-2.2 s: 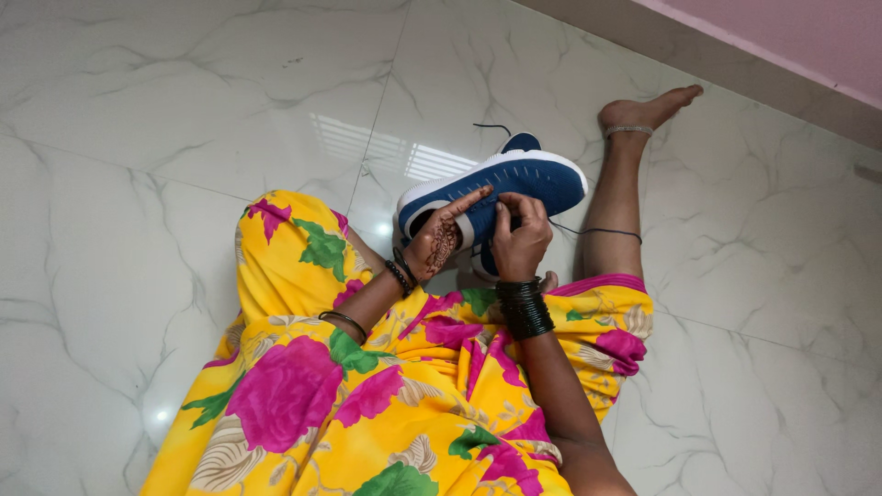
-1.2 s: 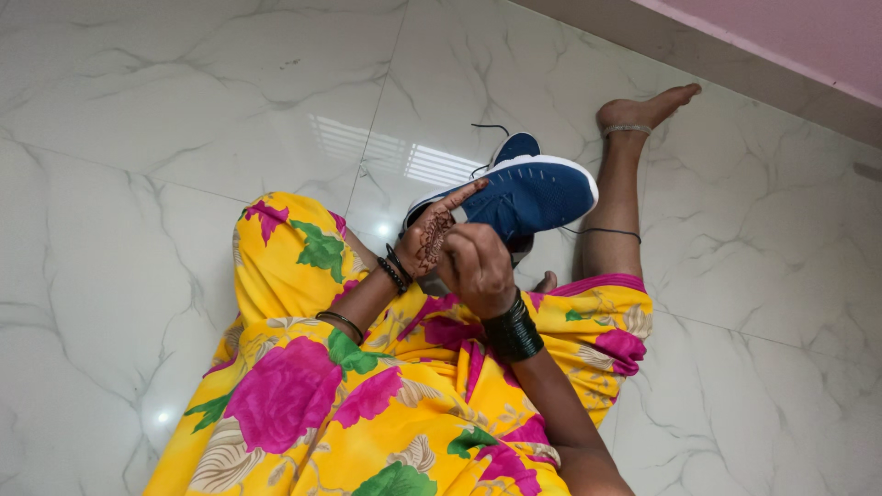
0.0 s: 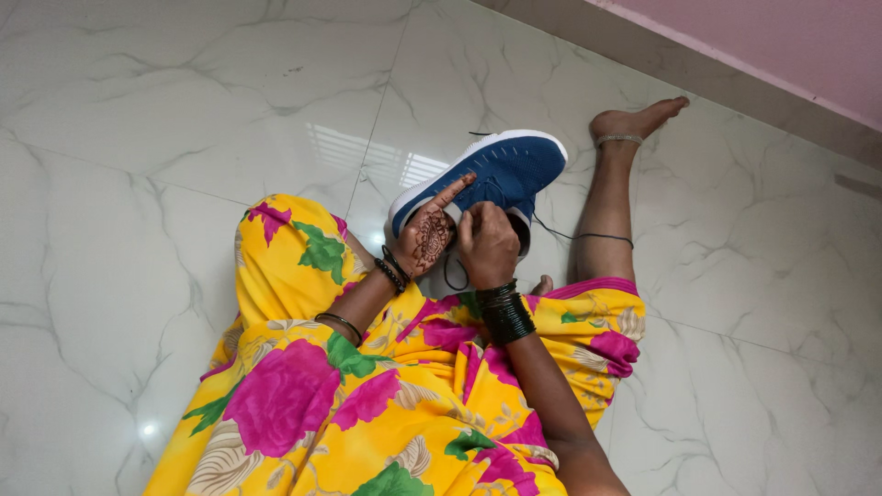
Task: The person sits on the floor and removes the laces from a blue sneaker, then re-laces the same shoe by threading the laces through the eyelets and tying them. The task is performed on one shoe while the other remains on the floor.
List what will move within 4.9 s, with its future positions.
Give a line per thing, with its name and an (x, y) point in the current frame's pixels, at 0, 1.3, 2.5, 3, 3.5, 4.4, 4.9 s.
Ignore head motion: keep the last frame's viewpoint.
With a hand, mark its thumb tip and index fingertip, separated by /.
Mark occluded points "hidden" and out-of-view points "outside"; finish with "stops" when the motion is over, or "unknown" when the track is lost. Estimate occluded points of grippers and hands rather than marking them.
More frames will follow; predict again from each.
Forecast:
dark blue shoelace: (466, 225) (491, 210) (581, 191) (513, 217) (489, 205) stops
left hand: (446, 215)/(468, 177) (438, 206)/(467, 164) (424, 191)/(453, 161) (422, 186)/(458, 166) (437, 191)/(468, 170) (444, 203)/(470, 173) (441, 191)/(472, 173)
right hand: (467, 214)/(474, 215) (487, 213)/(503, 209) (748, 246)/(763, 229) (562, 206)/(566, 200) (501, 209)/(498, 196) stops

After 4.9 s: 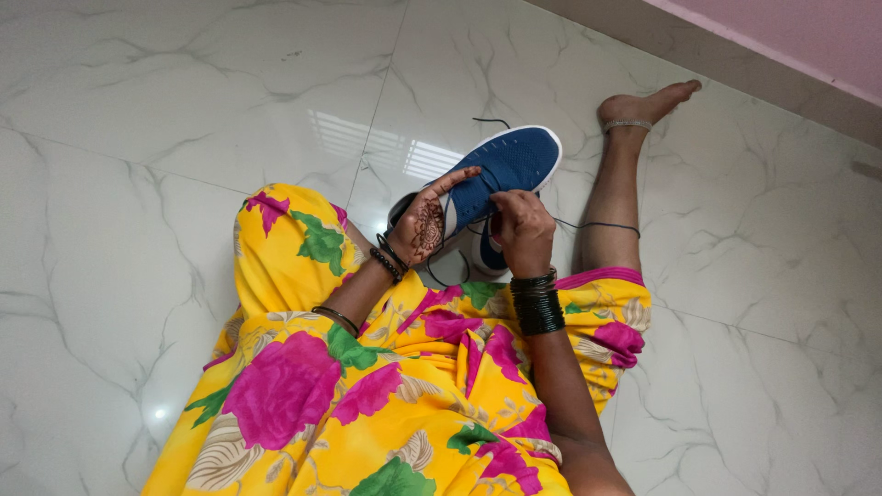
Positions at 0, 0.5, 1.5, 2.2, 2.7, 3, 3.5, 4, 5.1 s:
blue sneaker with white sole: (482, 183) (484, 186) (484, 187) (477, 151) (489, 166) (486, 165) (483, 169) (484, 188) (481, 195)
dark blue shoelace: (489, 204) (488, 204) (487, 204) (569, 244) (589, 241) (509, 216) (504, 199) (480, 208) (490, 209)
left hand: (441, 188)/(472, 169) (442, 198)/(471, 175) (437, 205)/(472, 170) (414, 175)/(442, 143) (429, 190)/(453, 149) (435, 195)/(460, 155) (435, 195)/(461, 161) (445, 207)/(467, 176) (454, 203)/(479, 181)
right hand: (506, 205)/(497, 195) (499, 205)/(495, 196) (494, 213)/(488, 201) (794, 399)/(805, 383) (850, 301)/(841, 299) (543, 220)/(541, 213) (539, 203)/(538, 197) (484, 203)/(484, 195) (503, 199)/(501, 195)

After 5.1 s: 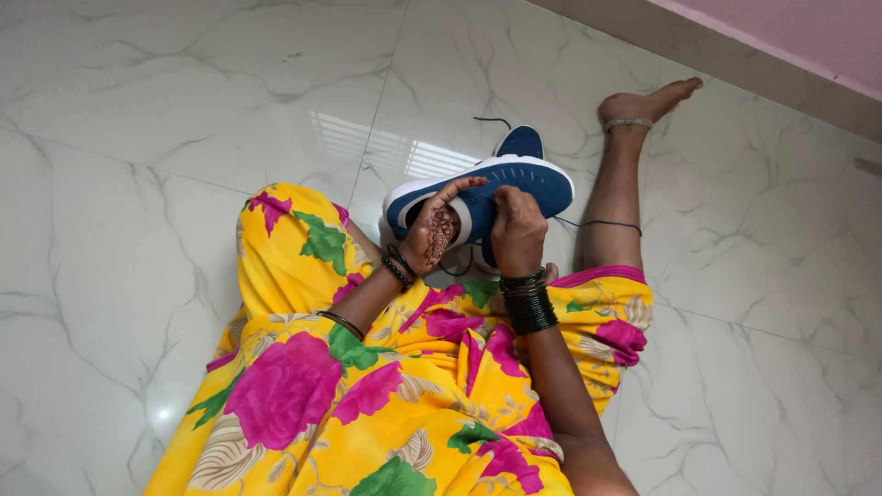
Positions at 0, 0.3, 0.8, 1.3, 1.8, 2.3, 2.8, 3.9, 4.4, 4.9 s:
blue sneaker with white sole: (481, 194) (483, 195) (486, 197) (490, 194) (488, 192) (497, 192) (496, 199) (493, 184) (490, 169) (492, 172)
dark blue shoelace: (489, 208) (491, 208) (491, 207) (494, 208) (497, 207) (503, 206) (500, 210) (487, 204) (447, 232) (449, 231)
left hand: (454, 202)/(479, 179) (458, 211)/(481, 180) (457, 201)/(483, 183) (458, 202)/(482, 182) (456, 208)/(483, 193) (459, 212)/(486, 192) (458, 211)/(485, 192) (440, 199)/(472, 174) (438, 199)/(461, 148) (444, 196)/(470, 158)
right hand: (503, 197)/(501, 194) (503, 198)/(501, 192) (503, 202)/(497, 195) (499, 198)/(504, 195) (505, 199)/(506, 196) (506, 199)/(509, 198) (505, 203)/(507, 203) (435, 264)/(433, 262) (388, 370)/(402, 357) (393, 384)/(398, 330)

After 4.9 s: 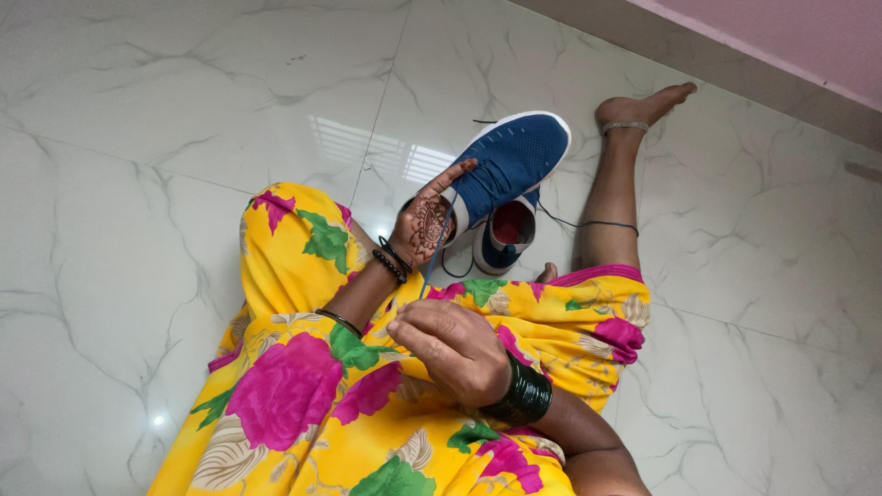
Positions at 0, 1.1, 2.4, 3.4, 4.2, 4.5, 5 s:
blue sneaker with white sole: (491, 172) (493, 169) (481, 154) (464, 146) (491, 166) stops
dark blue shoelace: (449, 229) (487, 209) (490, 203) (536, 213) (494, 195) stops
left hand: (444, 197)/(469, 158) (445, 185)/(473, 143) (429, 199)/(450, 144) (421, 183)/(438, 140) (437, 193)/(460, 155) (439, 197)/(464, 157) (443, 203)/(465, 160)
right hand: (393, 380)/(399, 327) (487, 221)/(499, 213) (514, 253)/(524, 253) (751, 261)/(747, 252) (526, 208)/(525, 194) (505, 204)/(500, 196) (509, 206)/(502, 193)

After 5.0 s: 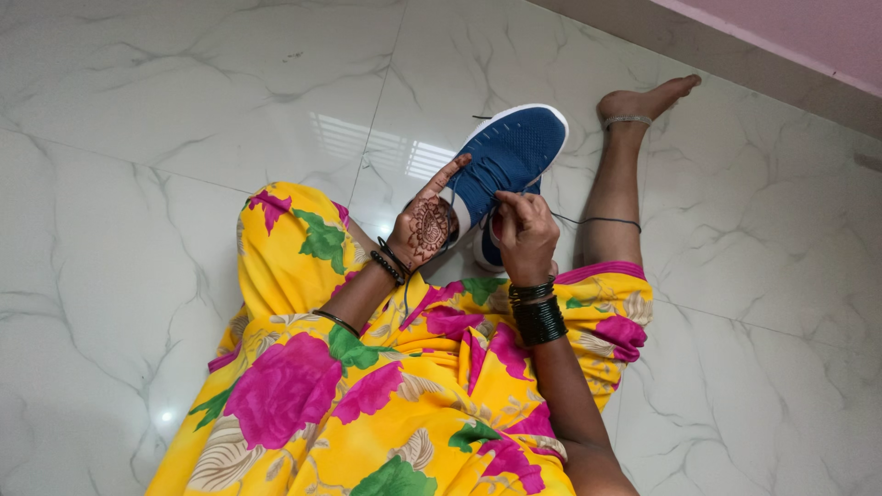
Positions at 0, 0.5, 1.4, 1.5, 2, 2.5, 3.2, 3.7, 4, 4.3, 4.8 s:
right hand: (508, 206)/(501, 193) (503, 206)/(505, 200) (506, 210)/(502, 201) (506, 209)/(501, 199) (500, 205)/(503, 201) (495, 207)/(497, 203) (494, 209)/(495, 203) (479, 215)/(488, 206) (488, 211)/(495, 205) (476, 214)/(492, 204) (489, 218)/(484, 206)

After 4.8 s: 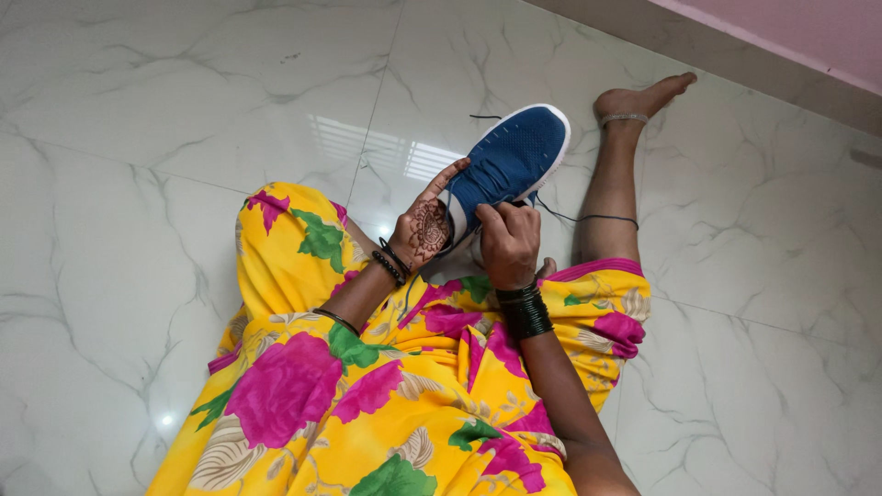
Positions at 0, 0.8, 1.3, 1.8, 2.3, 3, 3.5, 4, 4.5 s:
blue sneaker with white sole: (491, 171) (474, 155) (478, 153) (473, 156) (484, 163) (482, 173) (486, 188) stops
dark blue shoelace: (482, 201) (464, 259) (461, 279) (449, 245) (459, 211) (465, 209) (510, 203) (497, 207) (483, 208)
left hand: (443, 209)/(465, 163) (441, 205)/(454, 154) (433, 191)/(449, 138) (427, 207)/(447, 145) (440, 213)/(457, 162) (441, 207)/(459, 162) (443, 207)/(470, 171) (448, 206)/(472, 172) (455, 211)/(484, 178)
right hand: (487, 217)/(482, 206) (463, 451)/(486, 446) outside (505, 260)/(506, 248) (453, 213)/(460, 210) (462, 212)/(468, 212) (534, 205)/(532, 209) (524, 209)/(517, 200) (492, 203)/(491, 197)

